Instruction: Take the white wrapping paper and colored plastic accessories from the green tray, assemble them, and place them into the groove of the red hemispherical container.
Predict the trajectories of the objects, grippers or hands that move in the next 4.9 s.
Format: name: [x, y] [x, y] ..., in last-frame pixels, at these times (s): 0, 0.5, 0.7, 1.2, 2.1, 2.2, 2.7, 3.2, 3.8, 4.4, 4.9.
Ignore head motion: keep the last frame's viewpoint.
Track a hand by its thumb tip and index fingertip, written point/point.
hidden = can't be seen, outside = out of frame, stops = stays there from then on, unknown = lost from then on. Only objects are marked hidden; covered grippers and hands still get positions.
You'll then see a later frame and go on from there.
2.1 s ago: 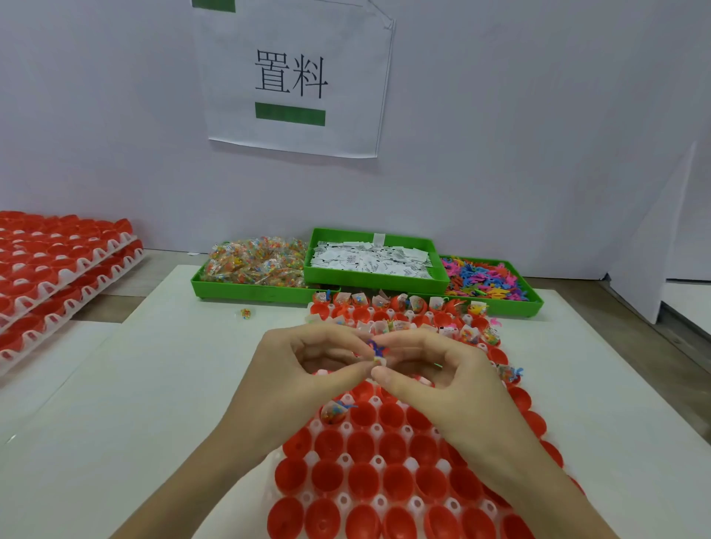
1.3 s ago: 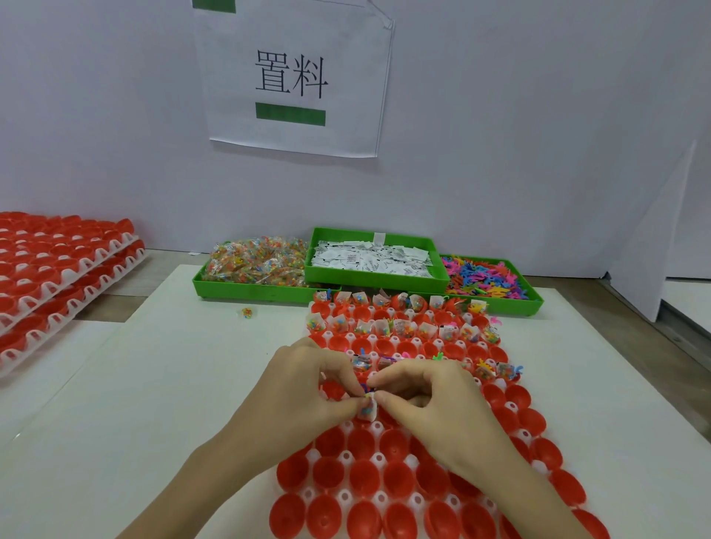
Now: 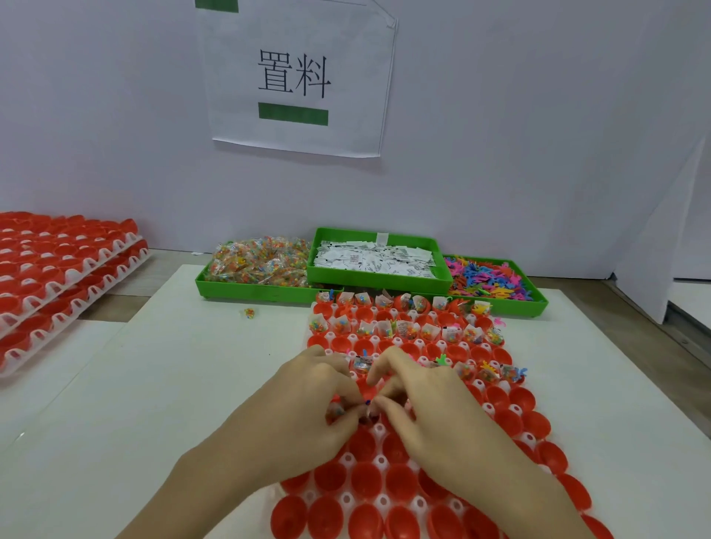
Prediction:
clear candy packet: hidden hidden hidden hidden [279, 258] [285, 256] [362, 333] hidden hidden hidden hidden
white paper slip: hidden hidden hidden hidden hidden hidden hidden hidden hidden [416, 267] [432, 256]
left hand: [371, 403]/[366, 413] [359, 396]/[364, 411] [360, 392]/[366, 409] [286, 275]/[289, 266] [285, 253]/[283, 259] [288, 248]/[285, 251] [354, 329]/[365, 312] [323, 328]/[326, 312] [308, 335]/[328, 323] [308, 340]/[332, 321] [310, 348]/[328, 324]
right hand: [375, 396]/[365, 383] [369, 409]/[363, 412] [373, 397]/[365, 402] [405, 354]/[391, 357] [411, 350]/[396, 353] [413, 349]/[396, 350] [417, 347]/[402, 350] [431, 292]/[417, 292] [411, 272]/[406, 265] [423, 270]/[420, 273] [430, 253]/[430, 251]

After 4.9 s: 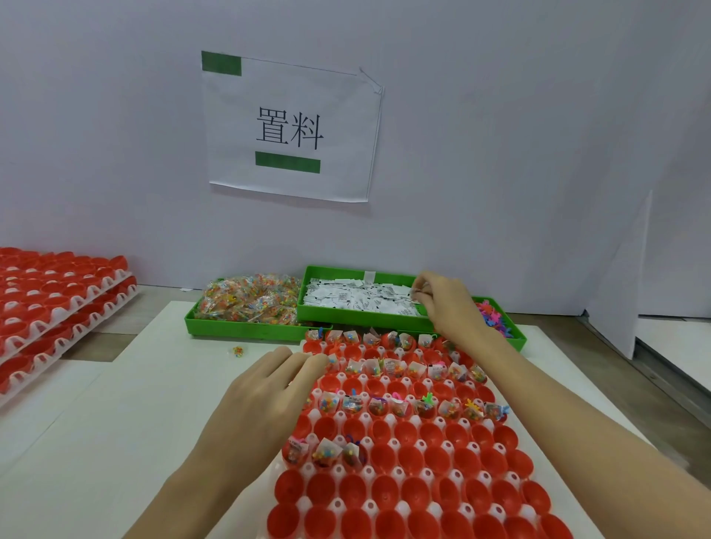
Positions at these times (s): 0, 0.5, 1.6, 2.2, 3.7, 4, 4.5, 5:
clear candy packet: hidden [359, 378] [377, 411] [365, 398] [385, 420] [389, 424] [386, 451] [383, 457]
white paper slip: [417, 296] [401, 360] [377, 415] [364, 402] [385, 416] [389, 422] hidden hidden
red plastic toy: hidden hidden hidden hidden [385, 407] [387, 414] [385, 441] hidden
left hand: [301, 389]/[318, 364] [350, 380]/[354, 367] [376, 406]/[371, 395] [363, 395]/[360, 385] [383, 419]/[379, 406] [385, 425]/[383, 413] [380, 463]/[378, 453] [385, 466]/[384, 463]
right hand: [415, 293]/[414, 290] [406, 367]/[397, 353] [450, 314]/[441, 312] [440, 321]/[454, 322] [395, 422]/[388, 416] [395, 427]/[388, 420] [395, 455]/[389, 446] [386, 450]/[392, 451]

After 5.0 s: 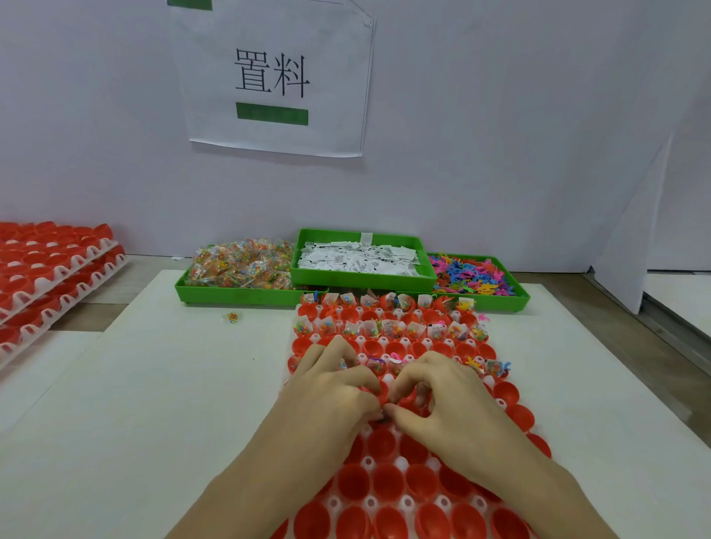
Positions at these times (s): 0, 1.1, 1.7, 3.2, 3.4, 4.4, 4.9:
clear candy packet: hidden hidden [277, 279] [305, 327] [307, 327] [361, 351] [374, 373]
white paper slip: hidden hidden hidden hidden [412, 261] [371, 337] [375, 366]
left hand: [383, 424]/[382, 421] [258, 290]/[269, 287] [277, 281]/[283, 276] [300, 329]/[315, 311] [302, 330]/[316, 312] [349, 350]/[353, 332] [365, 368]/[375, 351]
right hand: [383, 408]/[389, 409] [420, 351]/[412, 357] [428, 346]/[417, 351] [409, 266]/[412, 267] [414, 259]/[413, 261] [381, 340]/[377, 334] [391, 374]/[375, 368]

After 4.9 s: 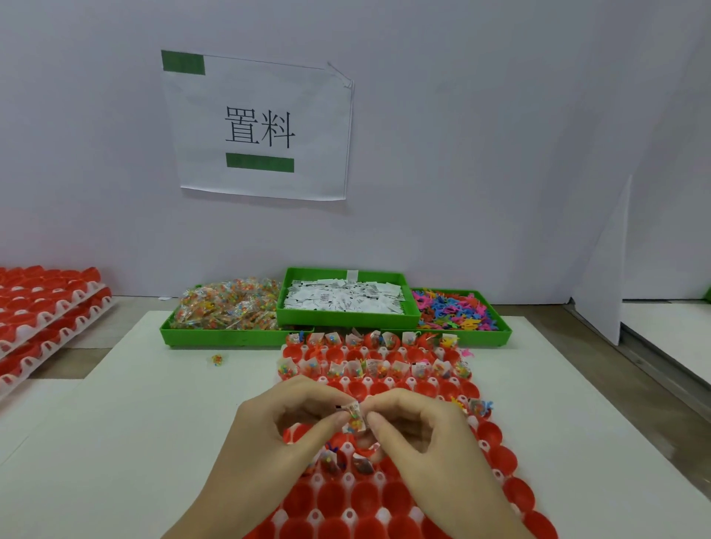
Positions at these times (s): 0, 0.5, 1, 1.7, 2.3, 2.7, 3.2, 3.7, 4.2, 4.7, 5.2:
clear candy packet: [353, 420] [344, 413] [340, 413] [339, 410] [359, 415] [386, 430] [400, 458] [396, 465] [391, 464] stops
white paper slip: [354, 412] [344, 407] [342, 406] [340, 403] [359, 409] [386, 423] hidden hidden hidden hidden hidden
pink plastic toy: hidden hidden hidden [437, 313] [380, 402] [380, 406] [400, 439] [397, 445] [393, 451] [395, 451] [391, 444]
left hand: [344, 415]/[354, 398] [335, 414]/[344, 398] [331, 413]/[343, 401] [330, 409]/[341, 396] [350, 420]/[352, 394] [378, 427]/[380, 416] [406, 454]/[399, 445] [400, 457]/[401, 450] [388, 445]/[398, 434] [397, 439]/[403, 437] [305, 327]/[311, 328]
right hand: [371, 420]/[354, 415] [451, 316]/[440, 320] [432, 325]/[432, 321] [439, 319]/[443, 322] [385, 400]/[383, 400] [391, 421]/[385, 428] [407, 449]/[402, 441] [400, 455]/[403, 456] [396, 465]/[403, 452] [402, 463]/[396, 451] [402, 418]/[402, 420]

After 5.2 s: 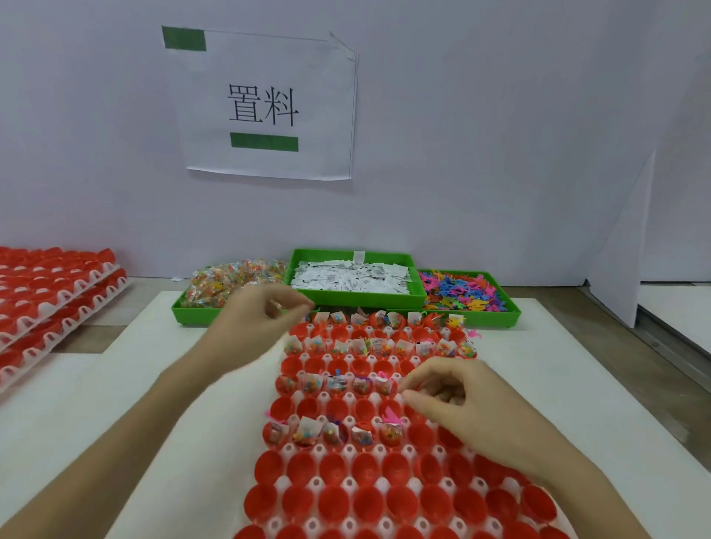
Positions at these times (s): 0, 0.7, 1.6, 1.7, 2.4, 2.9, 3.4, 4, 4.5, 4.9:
clear candy packet: hidden hidden [273, 339] [276, 357] [283, 366] [289, 366] [325, 396] [323, 402] [312, 390] [314, 390]
white paper slip: hidden hidden hidden hidden [396, 288] [389, 263] [327, 392] [325, 399] [312, 386] [315, 387]
left hand: [308, 305]/[314, 306] [266, 303]/[274, 290] [260, 332]/[257, 320] [264, 349]/[276, 331] [280, 369]/[282, 358] [286, 366]/[289, 358] [318, 403]/[318, 378] [318, 417]/[312, 399] [310, 408]/[304, 390] [309, 405]/[305, 389]
right hand: [402, 393]/[402, 395] [385, 421]/[383, 415] [407, 370]/[396, 386] [410, 363]/[398, 373] [392, 287]/[404, 289] [393, 257]/[395, 264] [341, 392]/[324, 391] [407, 344]/[388, 348] [466, 288]/[447, 280] [437, 297]/[445, 293]

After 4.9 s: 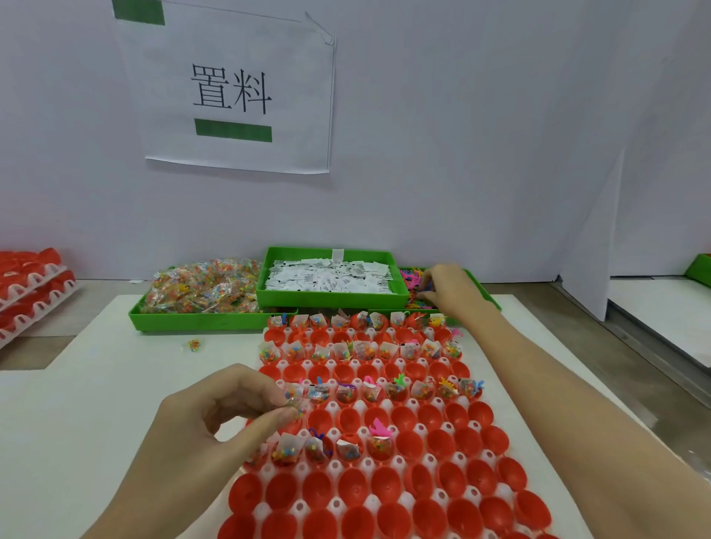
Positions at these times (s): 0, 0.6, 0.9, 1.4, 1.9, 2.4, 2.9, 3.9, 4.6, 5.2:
clear candy packet: [297, 406] [309, 423] [331, 448] [405, 414] [416, 433] [417, 447] [415, 449] stops
white paper slip: [297, 402] [309, 419] [333, 444] [405, 409] hidden hidden hidden hidden hidden hidden
blue plastic toy: [428, 284] [410, 335] [370, 400] [404, 399] [417, 425] [417, 441] [417, 444] [407, 439] stops
clear candy packet: hidden hidden hidden hidden hidden hidden hidden hidden [198, 302] [243, 280]
left hand: [290, 423]/[286, 405] [303, 436]/[298, 417] [322, 457]/[321, 438] [402, 410]/[401, 401] [424, 437]/[416, 425] [425, 455]/[417, 441] [422, 437]/[419, 430] [341, 323]/[346, 329] [164, 324]/[188, 317] [232, 286]/[251, 266]
right hand: [418, 295]/[426, 292] [418, 316]/[396, 311] [385, 403]/[357, 370] [412, 411]/[395, 387] [421, 430]/[411, 417] [421, 435]/[407, 434] [421, 431]/[410, 433] [425, 397]/[413, 404] [423, 384]/[408, 390] [425, 381]/[412, 389]

